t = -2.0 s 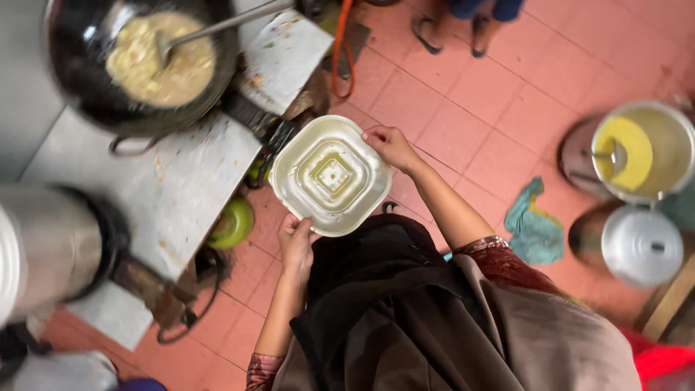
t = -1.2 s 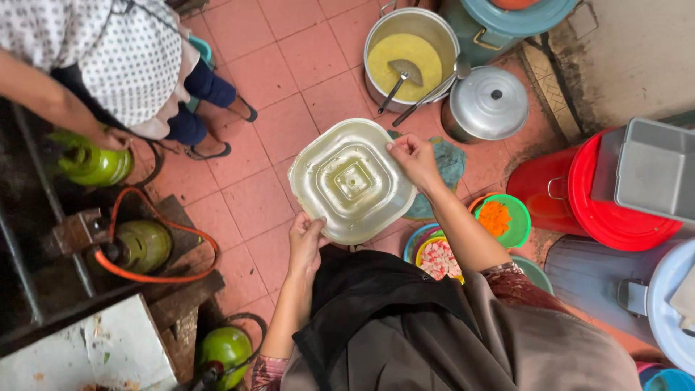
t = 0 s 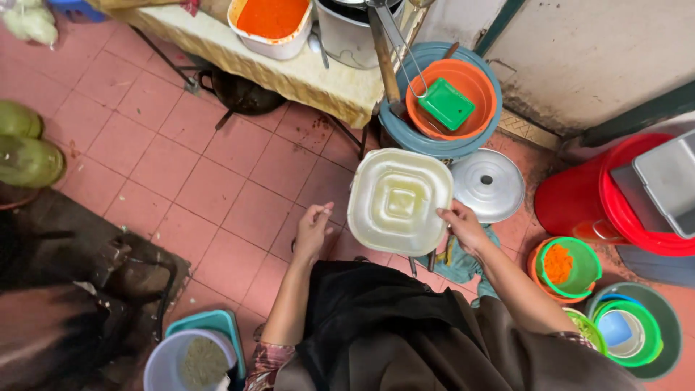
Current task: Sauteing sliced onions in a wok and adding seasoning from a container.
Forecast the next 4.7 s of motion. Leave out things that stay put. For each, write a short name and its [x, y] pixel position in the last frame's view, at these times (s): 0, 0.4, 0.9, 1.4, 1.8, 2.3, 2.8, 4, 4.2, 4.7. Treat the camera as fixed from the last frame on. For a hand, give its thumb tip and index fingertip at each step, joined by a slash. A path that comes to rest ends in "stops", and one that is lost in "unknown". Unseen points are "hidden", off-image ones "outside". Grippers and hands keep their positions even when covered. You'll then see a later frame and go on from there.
translucent square plastic container: [400, 202] [455, 128] outside outside outside outside outside outside outside hidden
left hand: [327, 210]/[329, 213] [257, 144]/[252, 156] outside outside outside outside outside outside outside outside
right hand: [439, 212]/[437, 211] [479, 164]/[478, 163] [531, 14]/[532, 15] outside outside outside outside outside outside outside

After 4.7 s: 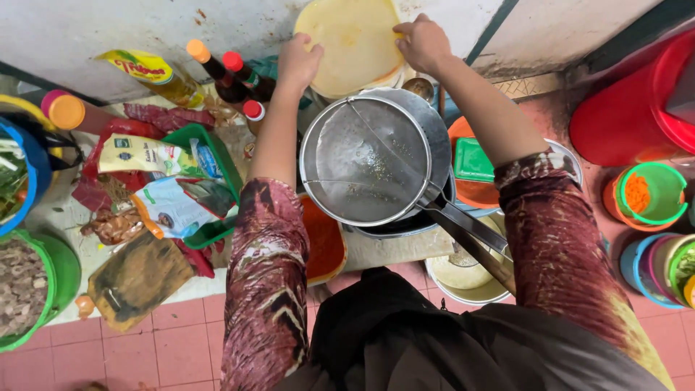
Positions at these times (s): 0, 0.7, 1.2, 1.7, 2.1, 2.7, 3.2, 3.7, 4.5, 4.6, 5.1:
white tub with yellowish lid: [351, 46] [332, 72] [332, 72] [332, 72] [332, 72] [332, 72] hidden hidden hidden hidden hidden
white, blue and orange pouch: [177, 207] [177, 207] [177, 207] [157, 181] [174, 197] [166, 221] [190, 217] [190, 217] hidden hidden hidden
red and white Royco sachet: hidden [200, 194] [212, 194] [210, 180] [226, 197] [184, 210] [184, 210] hidden hidden hidden hidden
left hand: [322, 50]/[311, 43] [182, 292]/[171, 279] [154, 231]/[155, 227] [177, 201]/[175, 198] [175, 229]/[172, 229] [143, 270]/[135, 262] [54, 389]/[41, 378] outside outside outside outside
right hand: [400, 43]/[398, 30] [176, 199]/[197, 179] [201, 200]/[211, 197] [202, 194]/[210, 192] [213, 203]/[220, 201] [125, 242]/[117, 234] outside outside outside outside outside

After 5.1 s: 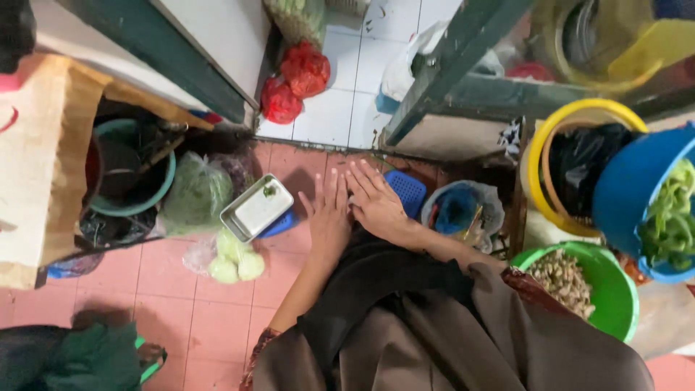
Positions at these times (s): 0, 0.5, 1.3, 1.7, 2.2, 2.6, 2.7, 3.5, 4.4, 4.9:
left hand: [349, 208]/[342, 177] [317, 53]/[301, 7] outside outside outside outside outside outside outside outside
right hand: [356, 208]/[349, 174] [313, 22]/outside outside outside outside outside outside outside outside outside

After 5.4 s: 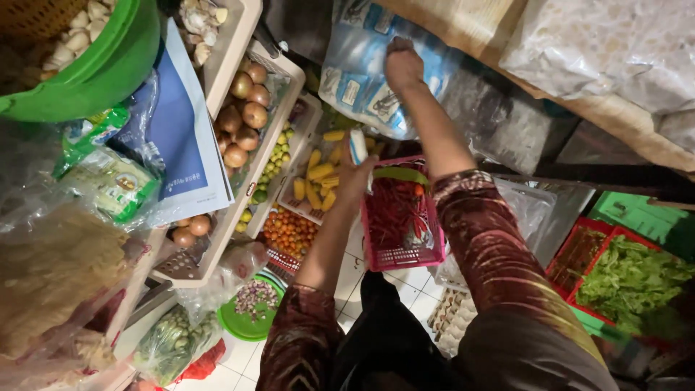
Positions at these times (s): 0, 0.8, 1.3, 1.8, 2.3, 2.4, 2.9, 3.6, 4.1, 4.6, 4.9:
blue and white salt packet: [357, 148] hidden hidden hidden [354, 204] [337, 239] outside outside outside outside outside
blue and white salt packet: hidden hidden hidden [397, 54] [396, 178] [366, 226] outside outside outside outside outside
left hand: [375, 157]/[350, 130] [384, 141]/[386, 97] [375, 138]/[387, 100] [374, 135]/[385, 97] [361, 218]/[345, 189] [340, 247]/[329, 226] outside outside outside outside outside
right hand: [397, 59]/[392, 47] [377, 62]/[390, 59] [393, 50]/[399, 59] [394, 51]/[407, 57] [407, 190]/[411, 182] [381, 227]/[381, 214] outside outside outside outside outside

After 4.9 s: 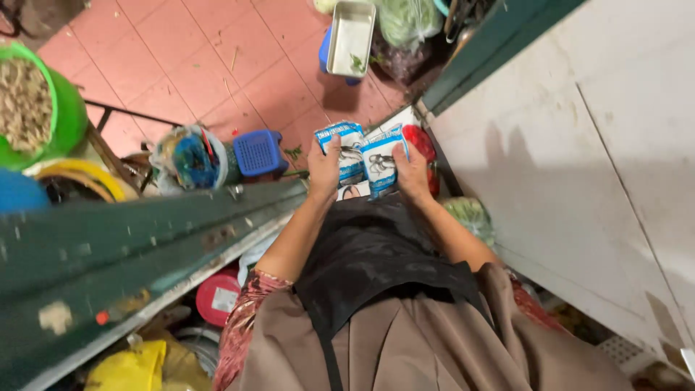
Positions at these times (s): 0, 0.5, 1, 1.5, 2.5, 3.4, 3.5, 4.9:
blue and white salt packet: [342, 152] [306, 23] outside outside hidden hidden hidden hidden
blue and white salt packet: [383, 161] [335, 50] [211, 10] outside outside outside outside [2, 199]
left hand: [337, 135]/[337, 129] [318, 27]/[314, 22] outside outside outside outside outside outside/[3, 148]
right hand: [397, 143]/[387, 143] [340, 28]/[342, 19] outside outside outside outside outside outside

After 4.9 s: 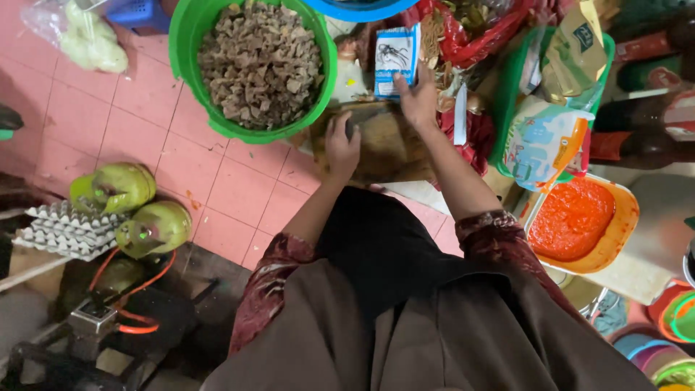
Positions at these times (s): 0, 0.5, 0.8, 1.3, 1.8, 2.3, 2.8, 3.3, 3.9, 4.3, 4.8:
blue and white salt packet: [396, 61] [369, 78] [369, 78] [369, 78] [369, 78] [369, 78] [369, 78] [369, 78] [369, 78] hidden hidden
wooden cutting board: [377, 143] [376, 147] [376, 145] [385, 156] [385, 156] [385, 156] [385, 156] [385, 156] [385, 156] hidden hidden
red-handled knife: [460, 125] [460, 125] [460, 125] [457, 133] [417, 128] [417, 128] [417, 128] [417, 128] [417, 128] hidden hidden
dark red cloth: [469, 139] [469, 139] [469, 139] [469, 139] [467, 136] [452, 126] [506, 80] [501, 176] [524, 367] outside outside
red checked cloth: [397, 27] [397, 27] [397, 27] [397, 27] [401, 24] [427, 15] [494, 1] [472, 119] [568, 362] outside outside
left hand: [354, 126]/[346, 111] [323, 140]/[322, 133] [405, 125]/[407, 109] [406, 168]/[411, 148] [398, 30]/[385, 6] [421, 38]/[422, 24] [467, 16]/outside [452, 76]/[449, 53] [582, 336]/[583, 327] outside outside
right hand: [398, 77]/[410, 65] [409, 162]/[412, 149] [433, 181]/[434, 170] [439, 172]/[459, 156] [438, 154]/[464, 139] [452, 144]/[468, 133] [505, 113]/[533, 102] [535, 196]/[545, 177] outside/[554, 382] outside outside

